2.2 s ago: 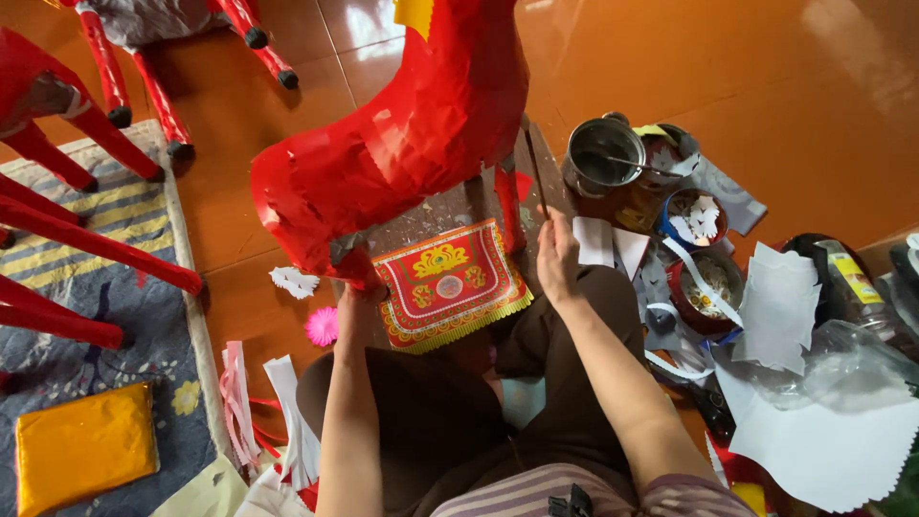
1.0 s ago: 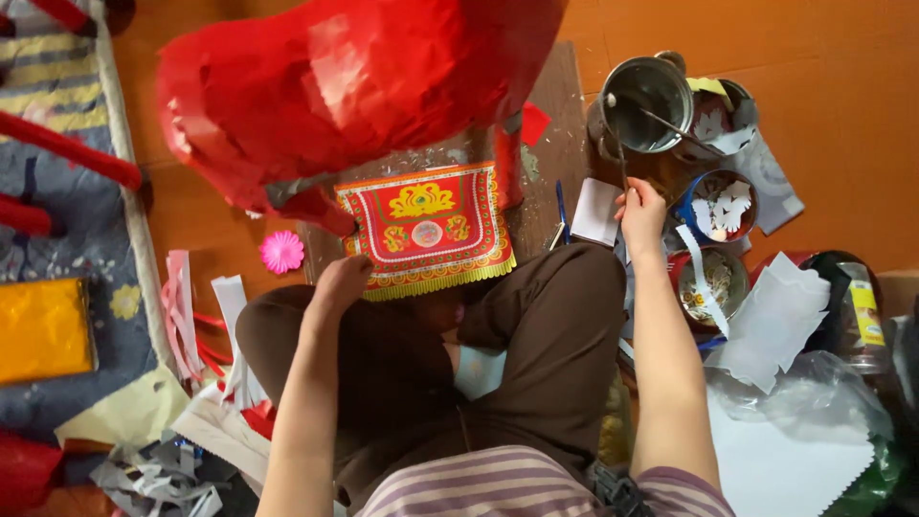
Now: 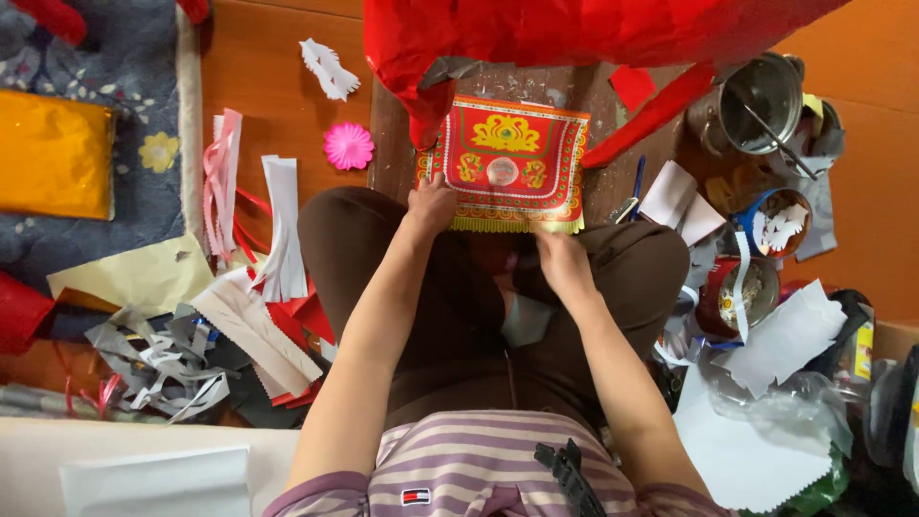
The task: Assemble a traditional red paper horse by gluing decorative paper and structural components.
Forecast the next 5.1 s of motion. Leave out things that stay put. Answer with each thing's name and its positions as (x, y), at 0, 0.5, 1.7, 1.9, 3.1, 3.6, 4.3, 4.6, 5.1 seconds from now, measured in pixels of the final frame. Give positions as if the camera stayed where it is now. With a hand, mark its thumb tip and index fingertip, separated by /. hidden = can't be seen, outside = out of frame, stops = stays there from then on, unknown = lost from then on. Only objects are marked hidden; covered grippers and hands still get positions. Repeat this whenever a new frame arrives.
ornate red and yellow paper saddle: (503, 167) (505, 167) (508, 168) (515, 167) (513, 174) (516, 175) (524, 157) stops
thin glue stick: (520, 224) (526, 136) (743, 156) (753, 136) (744, 147) stops
gray-white paper cutout: hidden hidden hidden (706, 271) (718, 280) (795, 298) (498, 219) (492, 177) (507, 176)
left hand: (450, 205)/(453, 200) (454, 207)/(455, 200) (460, 202)/(455, 190) (463, 200)/(458, 191) (461, 208)/(454, 196) (469, 205)/(464, 194) (501, 171)/(496, 158) (478, 149)/(471, 154) (518, 149)/(512, 143)
right hand: (541, 240)/(530, 224) (548, 190)/(543, 164) (742, 204)/(746, 194) (779, 177)/(786, 160) (690, 287)/(692, 298) (753, 296)/(746, 302) (496, 194)/(495, 197) (504, 190)/(501, 185) (503, 178)/(503, 177)

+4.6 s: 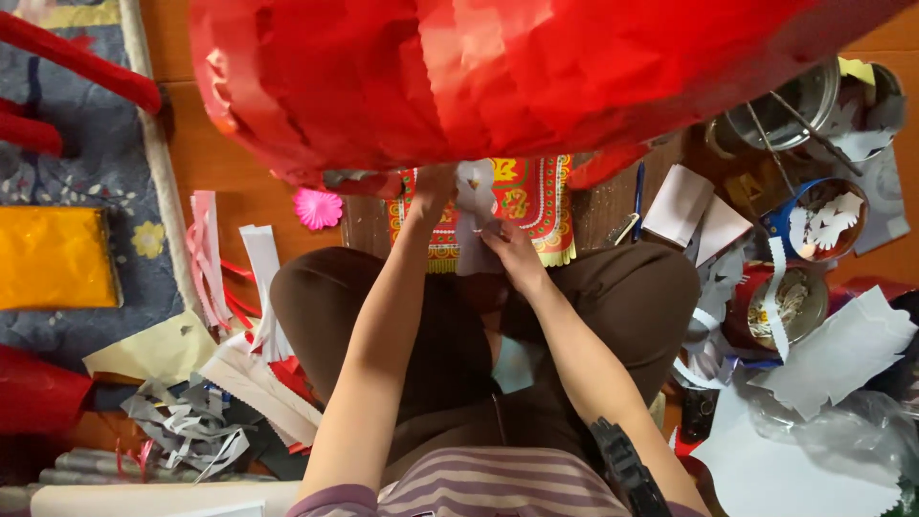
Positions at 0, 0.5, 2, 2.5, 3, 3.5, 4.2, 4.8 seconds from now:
ornate red and yellow paper saddle: (495, 205) (495, 205) (481, 239) (490, 311) (437, 408) (387, 307) (432, 234) (444, 219)
gray-white paper cutout: (474, 213) (486, 214) (482, 223) (490, 290) (456, 369) (411, 269) (447, 206) (453, 199)
left hand: (464, 175)/(458, 181) (497, 180)/(490, 173) (406, 241)/(400, 227) (426, 210)/(414, 200) (387, 325)/(394, 308) (226, 211)/(226, 207) (225, 166)/(215, 175) (239, 171)/(213, 167)
right hand: (483, 231)/(482, 223) (484, 213)/(487, 209) (501, 265)/(499, 263) (522, 378)/(512, 375) (494, 336)/(472, 303) (561, 280)/(557, 256) (651, 176)/(661, 201) (657, 160)/(669, 187)

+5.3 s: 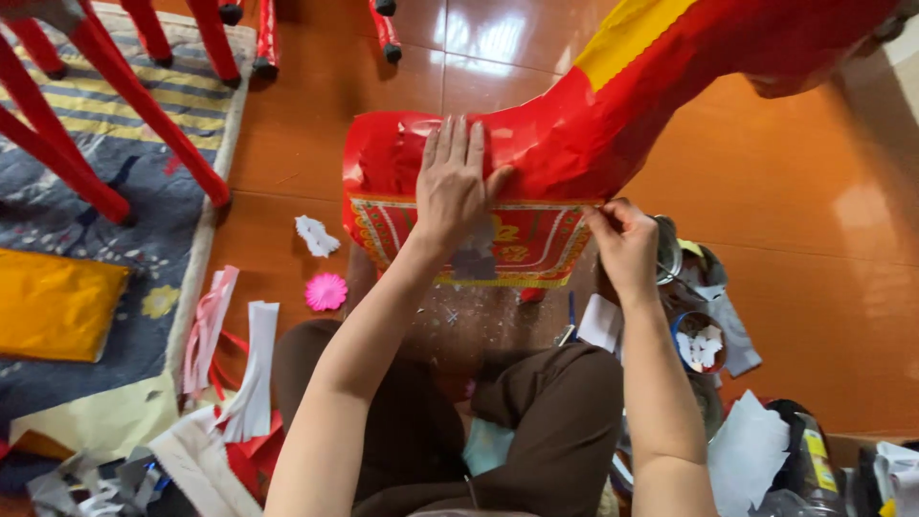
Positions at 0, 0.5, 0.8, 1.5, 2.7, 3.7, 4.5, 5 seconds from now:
red paper horse: (510, 155) (517, 157) (521, 157) (533, 156) (502, 165) stops
thin glue stick: (649, 278) (649, 278) (649, 278) (649, 278) (649, 278) (659, 263) (633, 264) (536, 347)
pink-red fringed paper tail: (208, 327) (208, 327) (208, 327) (208, 327) (202, 351) (188, 310) (178, 344) (420, 365)
left hand: (515, 169)/(482, 126) (496, 160)/(475, 129) (500, 162)/(478, 131) (382, 119)/(378, 100) (234, 270)/(224, 276) (198, 313)/(183, 308) (161, 314)/(152, 315) (384, 338)/(386, 313)
right hand: (585, 209)/(597, 222) (574, 206)/(669, 142) (575, 197)/(656, 136) (414, 164)/(420, 121) (545, 348)/(554, 354) (650, 283)/(654, 283) (623, 301)/(619, 294) (562, 393)/(554, 383)

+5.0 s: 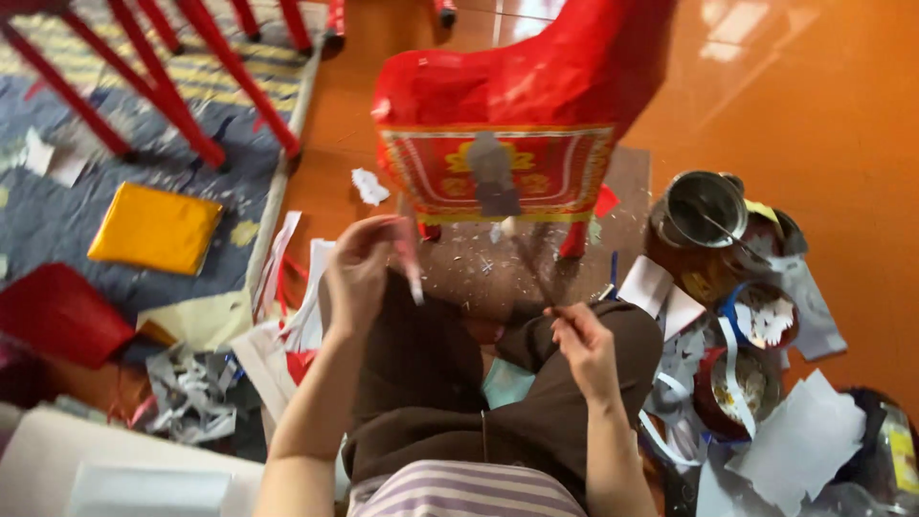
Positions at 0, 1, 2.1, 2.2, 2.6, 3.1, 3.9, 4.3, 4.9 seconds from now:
red paper horse: (524, 93) (524, 93) (524, 93) (528, 95) (561, 111) (589, 124) (565, 113) (574, 107) (555, 127)
thin glue stick: (531, 269) (465, 290) (606, 188) (606, 188) hidden hidden hidden hidden hidden
pink-red fringed paper tail: (408, 260) (427, 287) (319, 248) (309, 254) (329, 218) (425, 152) (446, 141) (401, 164) hidden
left hand: (388, 245)/(388, 220) (432, 267)/(432, 239) (301, 241)/(285, 224) (278, 246)/(263, 231) (322, 207)/(307, 193) (454, 151)/(448, 135) (487, 158)/(487, 142) (480, 190)/(483, 130) (454, 202)/(442, 154)
right hand: (559, 320)/(553, 310) (524, 341)/(508, 323) (417, 239)/(432, 223) (409, 223)/(422, 212) (437, 255)/(447, 235) (468, 288)/(482, 278) (472, 288)/(476, 269) (478, 295)/(479, 272) (476, 278)/(492, 277)

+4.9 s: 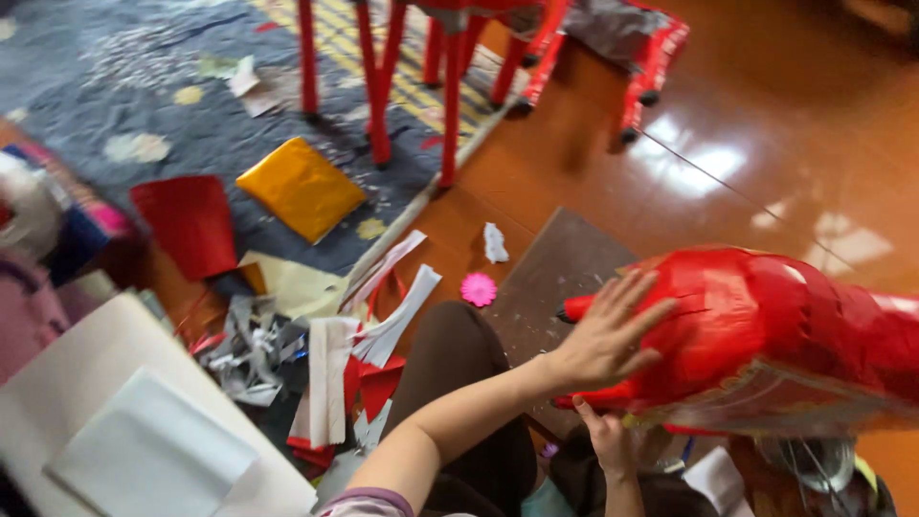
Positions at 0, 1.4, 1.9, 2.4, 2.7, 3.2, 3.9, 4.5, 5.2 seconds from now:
red paper horse: (775, 330) (706, 280) (714, 277) (691, 250) stops
left hand: (646, 349)/(665, 304) (545, 316)/(544, 308) (550, 318)/(544, 309) (432, 280)/(441, 266) (340, 303)/(337, 299) (363, 284)/(367, 285) (306, 321)/(299, 325) (303, 330)/(300, 319) (539, 360)/(540, 354)
right hand: (579, 398)/(589, 403) (663, 403)/(712, 407) (667, 411)/(701, 416) (683, 442)/(693, 439) (691, 441)/(691, 453) (692, 441)/(694, 444) (692, 435)/(688, 441) (695, 433)/(694, 442) (720, 455)/(718, 457)

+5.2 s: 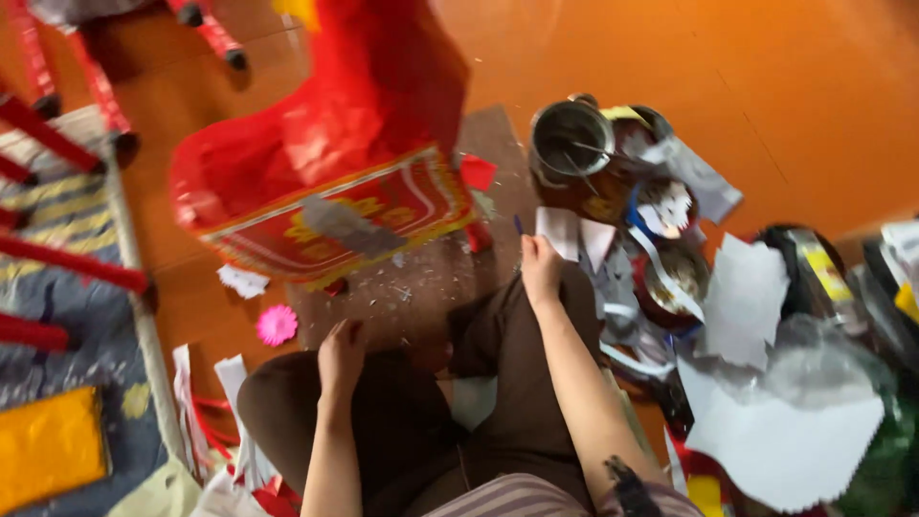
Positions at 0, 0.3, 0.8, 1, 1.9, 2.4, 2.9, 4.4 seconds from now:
white fringed paper strips: (237, 402) (237, 402) (237, 402) (237, 402) (221, 391) (185, 427) (306, 477) (290, 494)
left hand: (364, 330)/(362, 324) (364, 330)/(361, 324) (276, 323)/(274, 335) (202, 367)/(207, 370) (215, 382)/(205, 389) (179, 434)/(171, 432) (323, 458)/(329, 449) (234, 475)/(250, 481)
right hand: (527, 237)/(528, 240) (525, 238)/(525, 243) (520, 239)/(515, 251) (516, 241)/(514, 242) (498, 242)/(499, 249) (480, 240)/(486, 240) (350, 412)/(352, 408) (378, 404)/(375, 409)

